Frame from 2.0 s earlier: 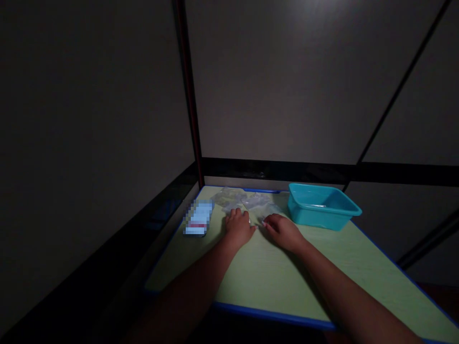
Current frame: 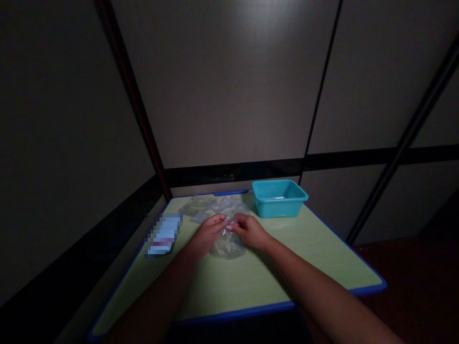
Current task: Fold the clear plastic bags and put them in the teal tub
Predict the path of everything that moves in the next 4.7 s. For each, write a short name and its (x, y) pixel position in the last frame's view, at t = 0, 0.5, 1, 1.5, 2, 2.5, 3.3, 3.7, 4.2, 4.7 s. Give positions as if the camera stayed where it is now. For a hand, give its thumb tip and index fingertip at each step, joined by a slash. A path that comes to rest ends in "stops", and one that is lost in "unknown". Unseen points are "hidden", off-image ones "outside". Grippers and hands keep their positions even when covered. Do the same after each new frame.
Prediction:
clear plastic glove-shaped bag: (229, 239) (229, 243) (220, 228) (232, 235) (232, 238) (236, 227) (235, 231) (238, 232) (241, 229) (247, 233)
left hand: (230, 219)/(228, 221) (231, 221)/(228, 223) (200, 206)/(198, 210) (212, 209)/(211, 213) (219, 212)/(217, 212) (217, 210)/(225, 212) (219, 222)/(219, 213) (218, 229)/(220, 213) (227, 221)/(227, 212) (234, 227)/(229, 227)
right hand: (228, 227)/(237, 230) (228, 229)/(238, 232) (231, 228)/(243, 232) (256, 197)/(257, 198) (235, 224)/(237, 217) (246, 204)/(249, 208) (239, 213)/(243, 214) (242, 209)/(247, 213) (247, 204)/(252, 208) (244, 207)/(249, 210)

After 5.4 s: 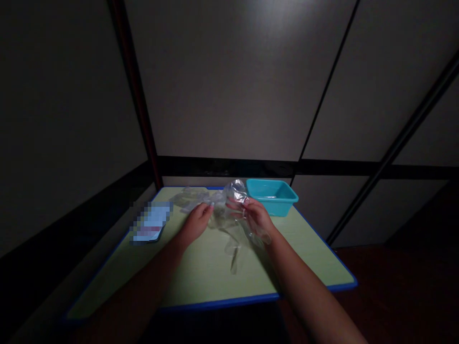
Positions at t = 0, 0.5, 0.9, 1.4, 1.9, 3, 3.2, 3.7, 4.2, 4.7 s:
clear plastic glove-shaped bag: (235, 220) (231, 222) (232, 222) (230, 221) (236, 222) (229, 214) (234, 211) (234, 214) (228, 217) (219, 232)
left hand: (216, 208)/(213, 214) (213, 204)/(214, 210) (216, 222)/(220, 213) (214, 224)/(217, 209) (217, 224)/(218, 217) (210, 202)/(220, 208) (211, 204)/(218, 207) (218, 210)/(221, 200) (213, 205)/(218, 209) (204, 199)/(213, 203)
right hand: (243, 205)/(245, 205) (236, 211)/(236, 210) (237, 207)/(241, 210) (242, 199)/(246, 205) (243, 198)/(246, 202) (239, 212)/(243, 214) (248, 200)/(252, 201) (246, 203)/(248, 204) (244, 199)/(246, 200) (242, 197)/(240, 197)

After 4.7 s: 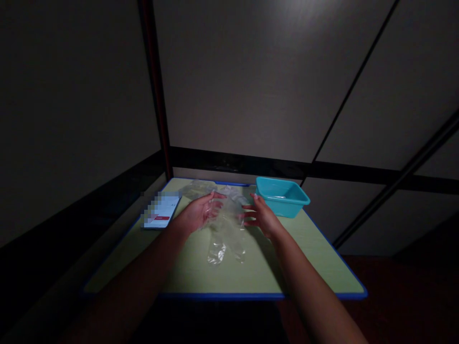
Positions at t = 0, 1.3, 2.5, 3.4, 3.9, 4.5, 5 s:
clear plastic glove-shaped bag: (227, 226) (231, 233) (225, 217) (230, 230) (229, 233) (232, 241) (222, 244)
right hand: (253, 195)/(250, 195) (246, 208)/(243, 209) (250, 205)/(251, 188) (253, 213)/(250, 208) (253, 227)/(250, 214) (245, 216)/(248, 210) (227, 237)/(234, 215)

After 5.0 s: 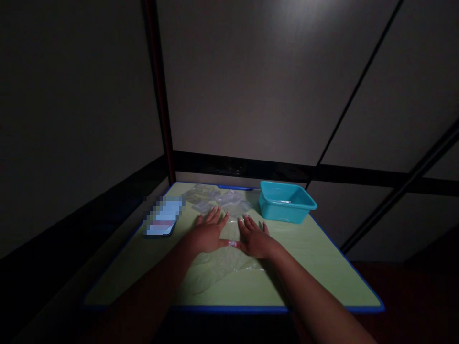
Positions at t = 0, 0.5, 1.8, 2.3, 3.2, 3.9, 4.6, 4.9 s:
left hand: (232, 244)/(228, 213) (230, 238)/(226, 215) (222, 204)/(223, 206) (219, 204)/(219, 210) (231, 218)/(227, 215) (226, 216)/(219, 217) (226, 212)/(222, 202) (245, 252)/(237, 221)
right hand: (232, 244)/(238, 220) (231, 251)/(235, 219) (236, 256)/(233, 225) unknown

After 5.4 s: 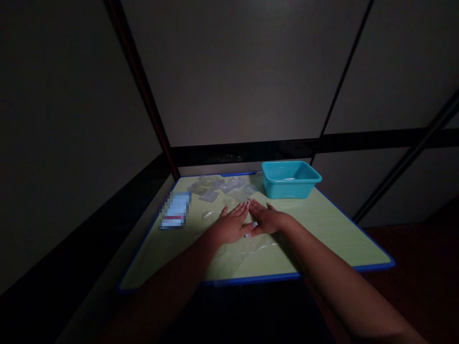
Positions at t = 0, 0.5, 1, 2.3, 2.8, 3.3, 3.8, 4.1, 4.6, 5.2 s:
clear plastic glove-shaped bag: (232, 239) (232, 235) (237, 232) (234, 231) (234, 231) (235, 229) (236, 228) stops
left hand: (255, 225)/(252, 206) (233, 213)/(225, 200) (233, 241)/(233, 205) (237, 215)/(232, 191) (233, 212)/(225, 197) (234, 210)/(226, 194) unknown
right hand: (248, 238)/(246, 203) (246, 238)/(245, 202) (247, 234)/(251, 199) (249, 208)/(246, 196) (247, 214)/(244, 198) (259, 225)/(250, 211) (271, 262)/(263, 245) (263, 267)/(254, 245) (235, 284)/(228, 254) (231, 279)/(222, 249)

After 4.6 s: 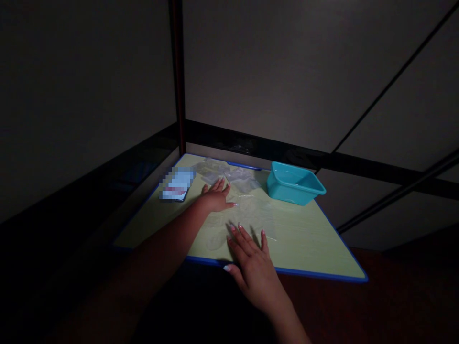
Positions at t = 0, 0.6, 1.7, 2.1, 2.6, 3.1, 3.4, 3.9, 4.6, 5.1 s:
left hand: (236, 204)/(230, 185) (237, 206)/(236, 187) (238, 232)/(245, 211) (234, 228)/(240, 215) (232, 215)/(236, 215) (234, 211)/(238, 213) (234, 212)/(238, 213) (234, 212)/(240, 213) (233, 220)/(238, 188) (233, 218)/(235, 187)
right hand: (227, 266)/(225, 238) (225, 261)/(221, 231) (228, 251)/(232, 223) (227, 250)/(232, 224) (241, 245)/(243, 223) (246, 259)/(241, 238) (242, 258)/(241, 234) (232, 254)/(231, 225) stops

